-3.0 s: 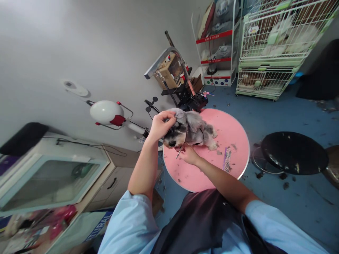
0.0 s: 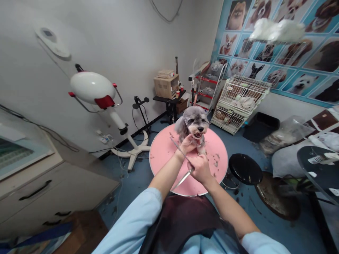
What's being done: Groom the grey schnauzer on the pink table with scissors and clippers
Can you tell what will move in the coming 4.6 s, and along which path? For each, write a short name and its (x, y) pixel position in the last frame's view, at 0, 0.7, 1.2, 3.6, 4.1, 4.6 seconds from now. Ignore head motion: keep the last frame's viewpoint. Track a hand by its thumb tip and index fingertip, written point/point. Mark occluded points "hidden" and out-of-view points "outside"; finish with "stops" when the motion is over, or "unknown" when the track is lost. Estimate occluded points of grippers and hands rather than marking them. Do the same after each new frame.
silver grooming scissors: (184, 178) (199, 184) (215, 156) (206, 167) (226, 138) (221, 155)
purple grooming comb: (181, 151) (198, 159) (204, 173) (202, 167) (212, 140) (213, 158)
grey schnauzer: (193, 128) (194, 123) (196, 123) hidden (200, 124) (201, 123)
left hand: (196, 133)/(195, 135) (193, 128)/(194, 129) (197, 127)/(196, 128) unknown
right hand: (193, 159)/(190, 158) (199, 167)/(196, 169) (211, 162)/(212, 167) (206, 175)/(211, 178) (225, 144)/(214, 146) (221, 164)/(214, 166)

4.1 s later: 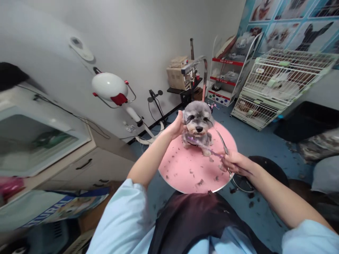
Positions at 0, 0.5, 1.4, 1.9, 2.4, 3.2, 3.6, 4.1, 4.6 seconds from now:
silver grooming scissors: (225, 147) (220, 163) (227, 142) (229, 139) (222, 148) (214, 159) (189, 151) (188, 149) (188, 144)
purple grooming comb: (206, 147) (204, 167) (208, 144) (210, 138) (209, 151) (206, 167) (211, 160) stops
left hand: (186, 108)/(193, 119) (201, 115)/(198, 120) (196, 121)/(197, 124) (195, 125)/(196, 126) (194, 124)/(196, 126) (194, 122)/(198, 125) (193, 119)/(197, 123) (191, 119)/(196, 124) (190, 120)/(194, 125)
right hand: (219, 154)/(210, 153) (216, 175)/(210, 173) (214, 141)/(212, 144) (221, 137)/(217, 138) unknown

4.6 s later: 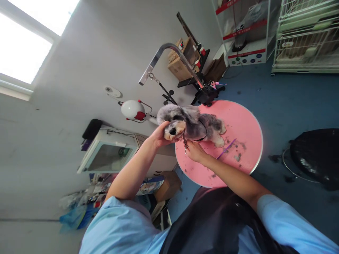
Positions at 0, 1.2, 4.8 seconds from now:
silver grooming scissors: (185, 143) (193, 142) (164, 91)
purple grooming comb: (226, 150) (226, 150) (156, 105)
grey schnauzer: (189, 123) hidden (182, 130)
right hand: (187, 149)/(182, 146) (206, 148)/(210, 150) (167, 118)/(181, 116)

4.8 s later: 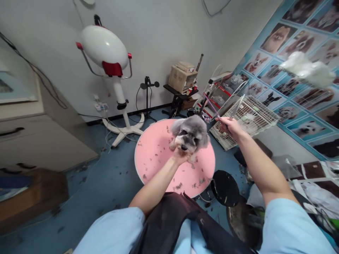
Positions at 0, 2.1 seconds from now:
silver grooming scissors: (233, 111) (213, 142)
purple grooming comb: (215, 110) (197, 176)
right hand: (213, 124)/(214, 129) (203, 157)/(206, 151)

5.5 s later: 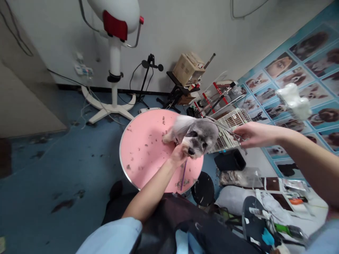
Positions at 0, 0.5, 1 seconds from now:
right hand: (241, 145)/(242, 143) (243, 138)/(243, 136) (240, 136)/(241, 132)

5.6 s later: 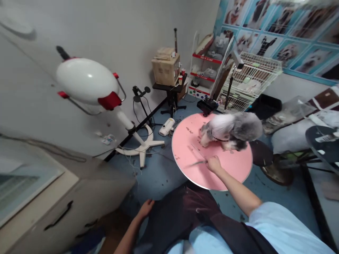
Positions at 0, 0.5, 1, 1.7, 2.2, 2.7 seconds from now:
silver grooming scissors: (199, 163) (190, 161) (182, 159) (181, 142) (157, 145) (176, 148)
purple grooming comb: (202, 155) (197, 157) (193, 159) (192, 137) (169, 134) (183, 139)
grey schnauzer: (231, 131) (231, 131) (227, 124) (207, 128) (210, 125) (210, 124)
left hand: (157, 198)/(153, 203) (194, 117)/(196, 119) (232, 123)/(229, 125) (209, 127)/(204, 138) (211, 125)/(210, 134) (213, 124)/(208, 131)

